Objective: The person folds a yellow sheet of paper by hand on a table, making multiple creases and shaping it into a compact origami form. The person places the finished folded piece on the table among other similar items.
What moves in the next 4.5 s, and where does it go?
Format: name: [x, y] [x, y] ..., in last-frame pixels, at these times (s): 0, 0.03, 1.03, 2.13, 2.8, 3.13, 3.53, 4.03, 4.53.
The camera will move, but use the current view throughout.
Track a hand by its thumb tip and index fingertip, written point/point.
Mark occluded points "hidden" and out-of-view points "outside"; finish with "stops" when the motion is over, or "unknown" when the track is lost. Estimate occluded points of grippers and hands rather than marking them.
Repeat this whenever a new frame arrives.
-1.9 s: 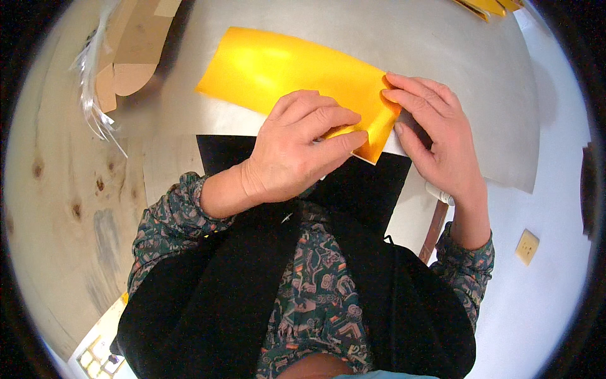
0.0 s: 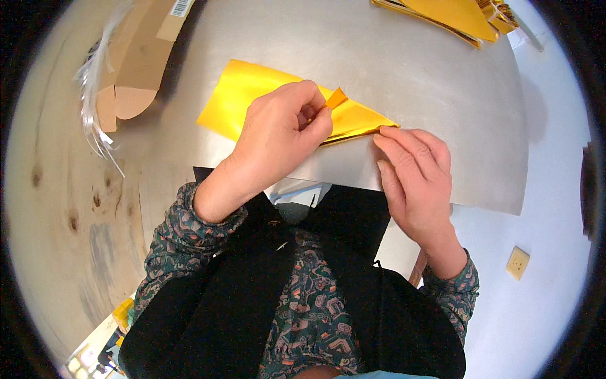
gold foil paper sheet: [289, 106] [290, 105] [299, 113] [281, 115] [284, 114] [286, 113] [284, 108] [284, 101] [290, 98]
left hand: [324, 115]/[314, 115] [324, 115]/[313, 116] [317, 117]/[306, 117] [325, 116]/[310, 113] [327, 116]/[320, 98] [329, 116]/[329, 98] [329, 111]/[327, 94] [333, 105]/[331, 90] [347, 128]/[368, 116]
right hand: [387, 161]/[383, 134] [386, 165]/[380, 138] [383, 174]/[375, 143] [388, 178]/[384, 141] [391, 178]/[389, 142] [393, 176]/[390, 143] [393, 162]/[389, 130] [380, 156]/[385, 122] [374, 160]/[380, 123]

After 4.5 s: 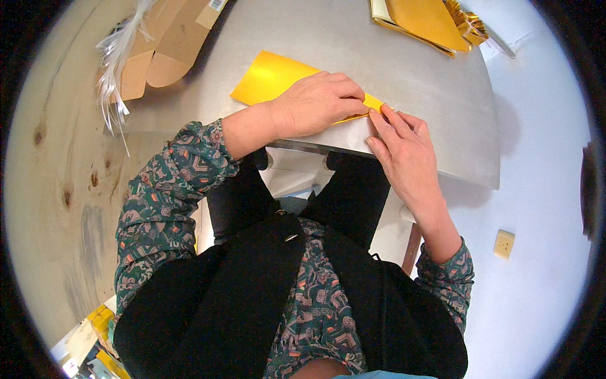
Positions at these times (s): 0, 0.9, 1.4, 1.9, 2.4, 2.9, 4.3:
gold foil paper sheet: [305, 89] [304, 90] [305, 87] [307, 85] [304, 71] [290, 85] [280, 94]
left hand: [349, 115]/[366, 107] [291, 132]/[312, 125] [345, 119]/[358, 109] [340, 120]/[351, 111] [316, 113]/[316, 99] [261, 123]/[261, 109] [289, 118]/[280, 111]
right hand: [371, 142]/[376, 112] [371, 139]/[379, 110] [371, 138]/[379, 111] [384, 130]/[388, 113] [339, 155]/[330, 128] [351, 120]/[346, 81] [333, 106]/[339, 97]

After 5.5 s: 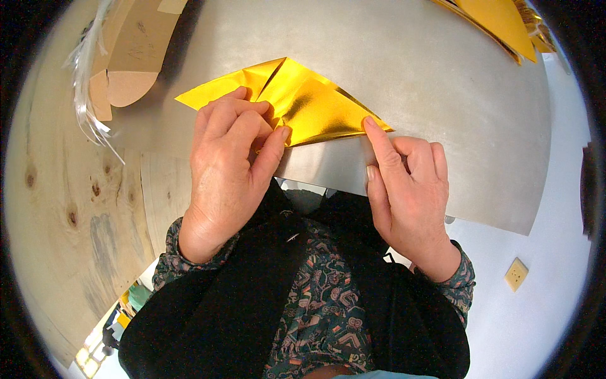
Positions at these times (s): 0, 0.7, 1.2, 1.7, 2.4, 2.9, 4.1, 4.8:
left hand: [276, 130]/[265, 133] [279, 131]/[266, 128] [281, 126]/[267, 124] [280, 124]/[263, 131] [279, 124]/[259, 130] [280, 125]/[259, 131] [284, 122]/[290, 112] [282, 121]/[285, 110]

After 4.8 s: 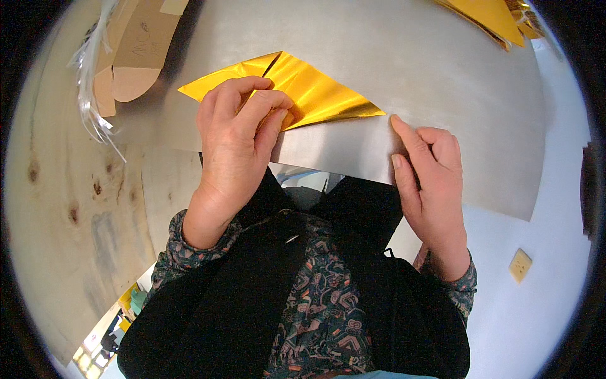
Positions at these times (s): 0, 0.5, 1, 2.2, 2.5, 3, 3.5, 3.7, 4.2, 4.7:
gold foil paper sheet: [282, 91] [283, 88] [284, 91] [285, 89] [294, 86] [287, 103] [310, 92] [334, 83] [337, 93] [345, 92]
left hand: [279, 112]/[282, 101] [279, 112]/[281, 100] [282, 112]/[282, 105] [284, 120]/[298, 102] [283, 119]/[301, 103] [283, 148]/[296, 113] [273, 82]/[287, 51] [303, 71]/[314, 41] [332, 108]/[346, 63] [339, 108]/[353, 64]
right hand: [396, 162]/[396, 122] [304, 194]/[301, 130] [335, 183]/[342, 120] [304, 173]/[302, 123] [378, 152]/[393, 110] [338, 160]/[333, 118] [383, 85]/[370, 60] [382, 68]/[369, 51] [340, 111]/[363, 64] [423, 118]/[437, 86]

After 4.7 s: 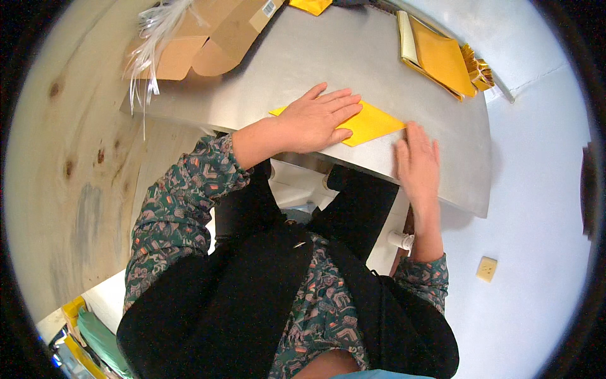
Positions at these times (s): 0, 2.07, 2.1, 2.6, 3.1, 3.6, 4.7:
gold foil paper sheet: [350, 121] [351, 131] [352, 130] [347, 130] [355, 129] [343, 133] [335, 115]
left hand: [346, 131]/[357, 104] [337, 130]/[338, 123] [338, 127]/[339, 120] [339, 116]/[341, 109] [344, 116]/[345, 106] [339, 123]/[345, 108] [329, 117]/[344, 89]
right hand: [400, 141]/[408, 123] [372, 145]/[375, 136] [374, 142]/[376, 134] [370, 132]/[372, 122] [373, 129]/[376, 119] [366, 149]/[364, 140] [361, 169]/[346, 149]

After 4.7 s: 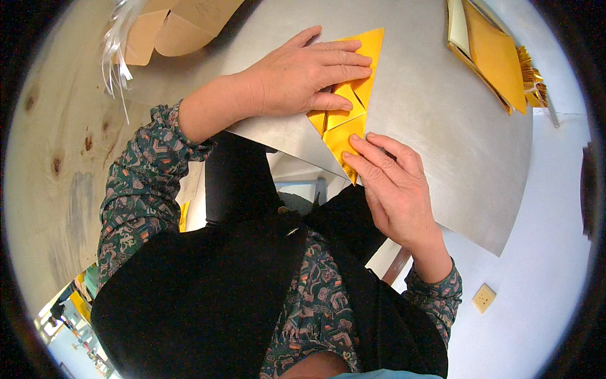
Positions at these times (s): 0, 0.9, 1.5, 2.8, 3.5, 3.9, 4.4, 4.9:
gold foil paper sheet: [346, 104] [344, 103] [346, 103] [333, 103] [338, 99] [339, 94] [335, 90] [334, 92]
left hand: [340, 104]/[365, 69] [345, 109]/[361, 72] [338, 113]/[363, 71] [319, 174]/[343, 158] [325, 151]/[335, 119] [323, 146]/[343, 101] [322, 144]/[342, 95] [324, 144]/[340, 91]
right hand: [366, 181]/[350, 155] [364, 181]/[347, 156] [403, 115]/[389, 88] [354, 66]/[356, 39] [352, 71]/[358, 37] [374, 60]/[382, 38] [383, 49]/[379, 25] [376, 48]/[375, 23]

